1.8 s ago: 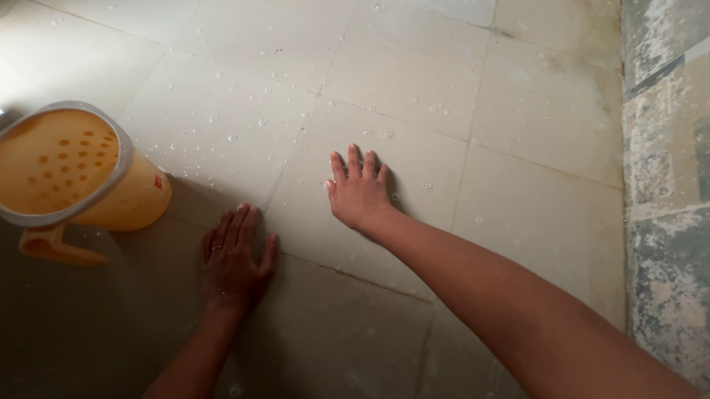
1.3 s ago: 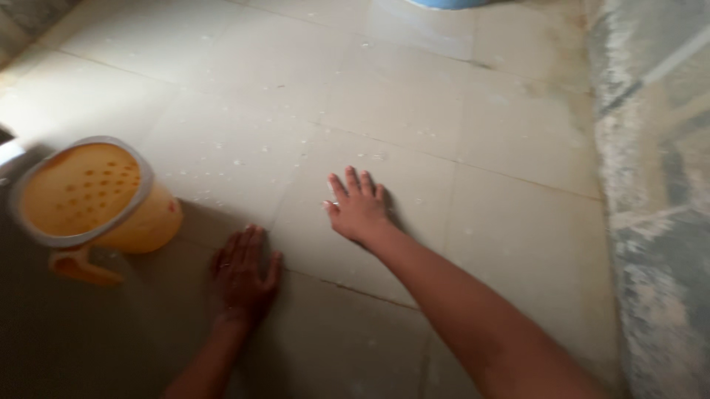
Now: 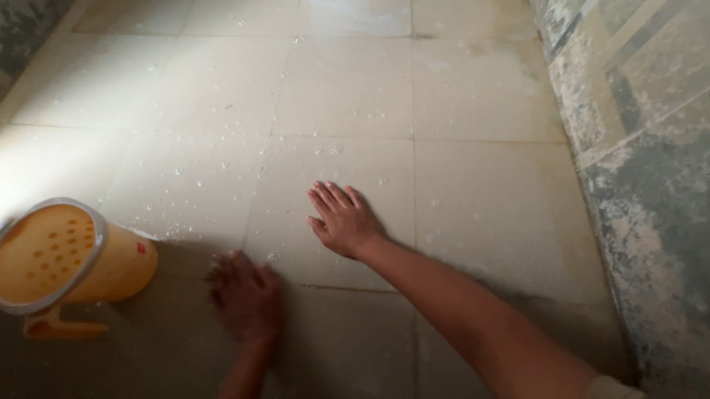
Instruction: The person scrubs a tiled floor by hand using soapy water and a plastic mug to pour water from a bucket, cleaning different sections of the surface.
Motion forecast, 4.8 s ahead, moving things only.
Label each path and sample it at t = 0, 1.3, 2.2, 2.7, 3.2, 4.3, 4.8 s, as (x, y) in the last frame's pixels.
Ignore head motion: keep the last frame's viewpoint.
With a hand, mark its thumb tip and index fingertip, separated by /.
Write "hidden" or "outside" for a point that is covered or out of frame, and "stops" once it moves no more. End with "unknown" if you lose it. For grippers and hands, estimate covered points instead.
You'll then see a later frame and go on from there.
left hand: (269, 264)/(244, 247) (300, 277)/(297, 245) (290, 270)/(288, 245) (254, 258)/(221, 246) (253, 262)/(211, 259) stops
right hand: (312, 221)/(314, 190) (332, 209)/(330, 181) (312, 236)/(320, 206) (428, 178)/(457, 160) (305, 242)/(320, 208) (304, 253)/(314, 217) (460, 188)/(498, 175)

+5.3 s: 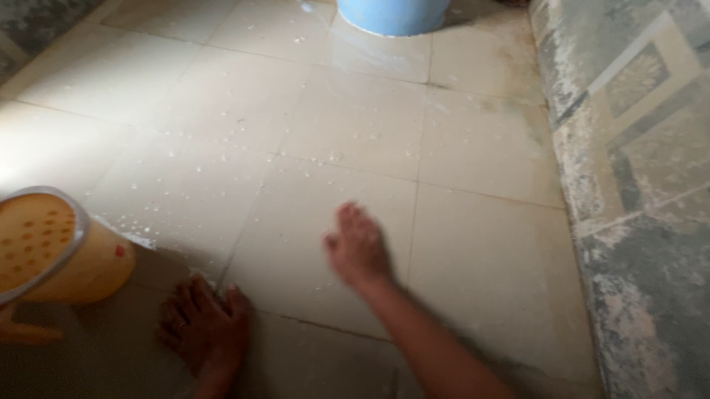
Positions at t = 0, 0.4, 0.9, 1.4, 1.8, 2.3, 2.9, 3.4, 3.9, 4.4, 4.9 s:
left hand: (233, 290)/(191, 278) (226, 290)/(186, 277) (225, 291)/(186, 278) (218, 292)/(179, 281) (231, 294)/(193, 280) (230, 299)/(184, 285) (230, 301)/(184, 287) (226, 304)/(187, 289) (226, 302)/(189, 289) (226, 303)/(191, 291) (237, 273)/(202, 249)
right hand: (326, 236)/(345, 206) (383, 226)/(414, 205) (265, 218)/(281, 186) (343, 224)/(366, 194) (259, 195)/(271, 166) (288, 222)/(296, 189) (289, 209)/(307, 182) (248, 220)/(285, 178) (238, 244)/(252, 206) (303, 218)/(322, 190) (378, 235)/(391, 206)

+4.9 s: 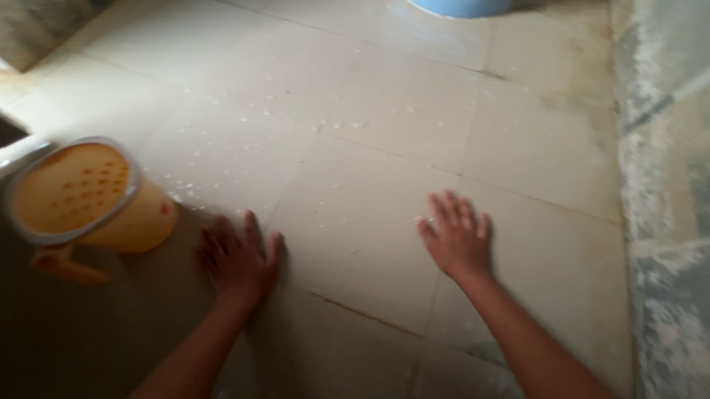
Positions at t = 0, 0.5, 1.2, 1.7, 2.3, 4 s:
left hand: (276, 240)/(245, 213) (379, 263)/(384, 235) (279, 242)/(266, 220) (270, 260)/(252, 227) (262, 267)/(272, 237) unknown
right hand: (420, 222)/(435, 194) (452, 223)/(480, 206) (338, 270)/(342, 232) (295, 303)/(313, 263) (285, 323)/(296, 276) (282, 237)/(266, 243)

